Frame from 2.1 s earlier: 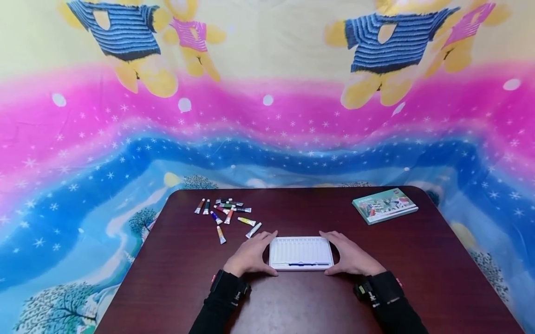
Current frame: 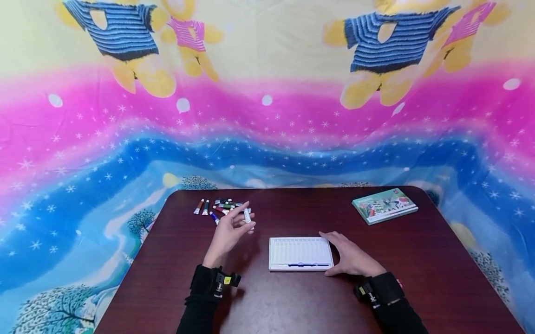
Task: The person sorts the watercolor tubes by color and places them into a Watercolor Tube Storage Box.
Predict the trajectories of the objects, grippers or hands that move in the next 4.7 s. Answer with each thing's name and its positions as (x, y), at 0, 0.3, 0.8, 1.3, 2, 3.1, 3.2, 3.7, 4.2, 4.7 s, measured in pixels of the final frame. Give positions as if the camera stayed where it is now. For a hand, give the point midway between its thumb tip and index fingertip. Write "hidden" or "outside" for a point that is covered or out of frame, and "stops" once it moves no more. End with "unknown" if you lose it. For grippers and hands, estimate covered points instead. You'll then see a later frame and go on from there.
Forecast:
white paint tube: (247, 217) (247, 218) (266, 234) (273, 246) (274, 249) stops
left hand: (252, 213) (251, 215) (271, 234) (277, 247) (280, 251) (275, 256) (274, 256) (248, 220) (254, 225) (257, 218)

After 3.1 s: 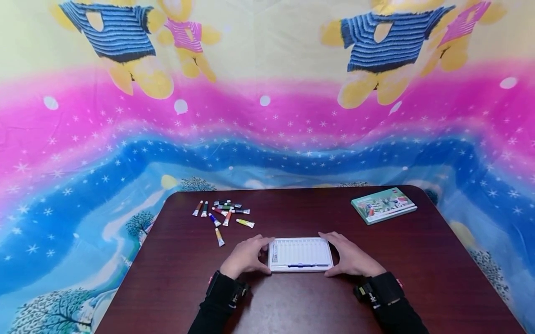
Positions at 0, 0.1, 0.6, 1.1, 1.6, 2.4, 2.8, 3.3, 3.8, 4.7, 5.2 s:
lemon yellow paint tube: (245, 223) (245, 223) (245, 223) (249, 223) (251, 221) (261, 224) (276, 243) (278, 248) stops
left hand: (275, 257) (274, 256) (247, 220) (253, 226) (256, 219) (267, 224) (282, 243) (283, 250) (285, 251) (275, 246) (223, 229)

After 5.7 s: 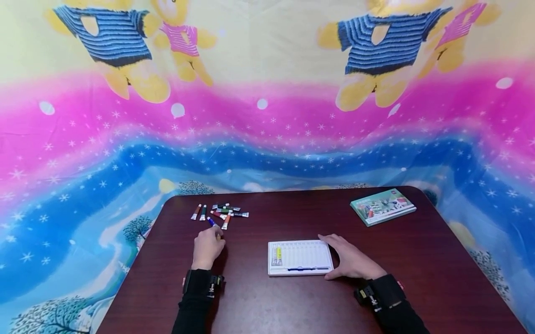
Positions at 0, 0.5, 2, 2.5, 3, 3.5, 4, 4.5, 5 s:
ochre yellow paint tube: (218, 237) (233, 220) (245, 222) (245, 224) (245, 224) (253, 222) (262, 230) (280, 247) (282, 250)
left hand: (222, 238) (237, 219) (248, 217) (251, 222) (250, 223) (257, 221) (268, 231) (287, 247) (287, 252)

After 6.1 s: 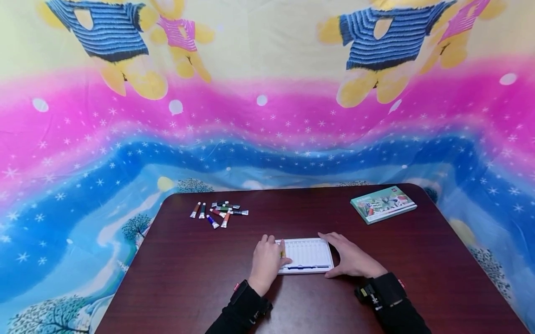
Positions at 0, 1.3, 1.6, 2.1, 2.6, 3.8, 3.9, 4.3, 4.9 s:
orange paint tube: (226, 219) (233, 227) (238, 233) (243, 234) (244, 230) (260, 219) (261, 220) (279, 235) (288, 249)
left hand: (288, 254) (233, 233) (237, 237) (243, 236) (248, 227) (261, 219) (263, 220) (280, 236) (288, 251)

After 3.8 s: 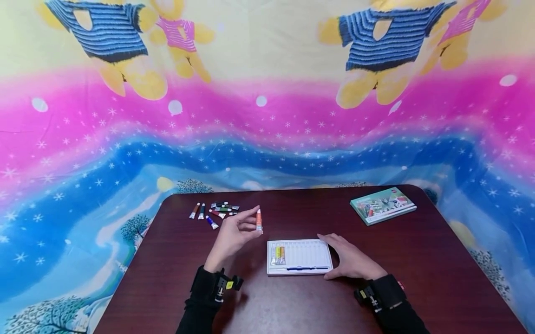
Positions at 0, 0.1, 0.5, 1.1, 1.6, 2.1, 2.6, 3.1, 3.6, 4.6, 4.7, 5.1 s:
orange paint tube: (259, 220) (260, 221) (278, 236) (287, 250) stops
left hand: (261, 220) (262, 221) (279, 237) (288, 252) (293, 253) (294, 255) (291, 252) (291, 257) (293, 255) (280, 258) (281, 258) (261, 229)

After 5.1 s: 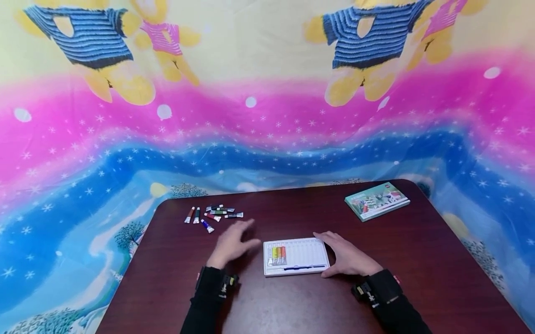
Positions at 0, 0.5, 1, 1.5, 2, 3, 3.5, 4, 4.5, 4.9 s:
crimson red paint tube: (212, 216) (220, 221) (228, 225) (236, 230) (245, 229) (259, 227) (255, 222) (255, 221) (263, 221) (276, 229)
left hand: (256, 231) (221, 220) (235, 233) (239, 230) (249, 226) (262, 225) (258, 215) (258, 211) (263, 216) (269, 222)

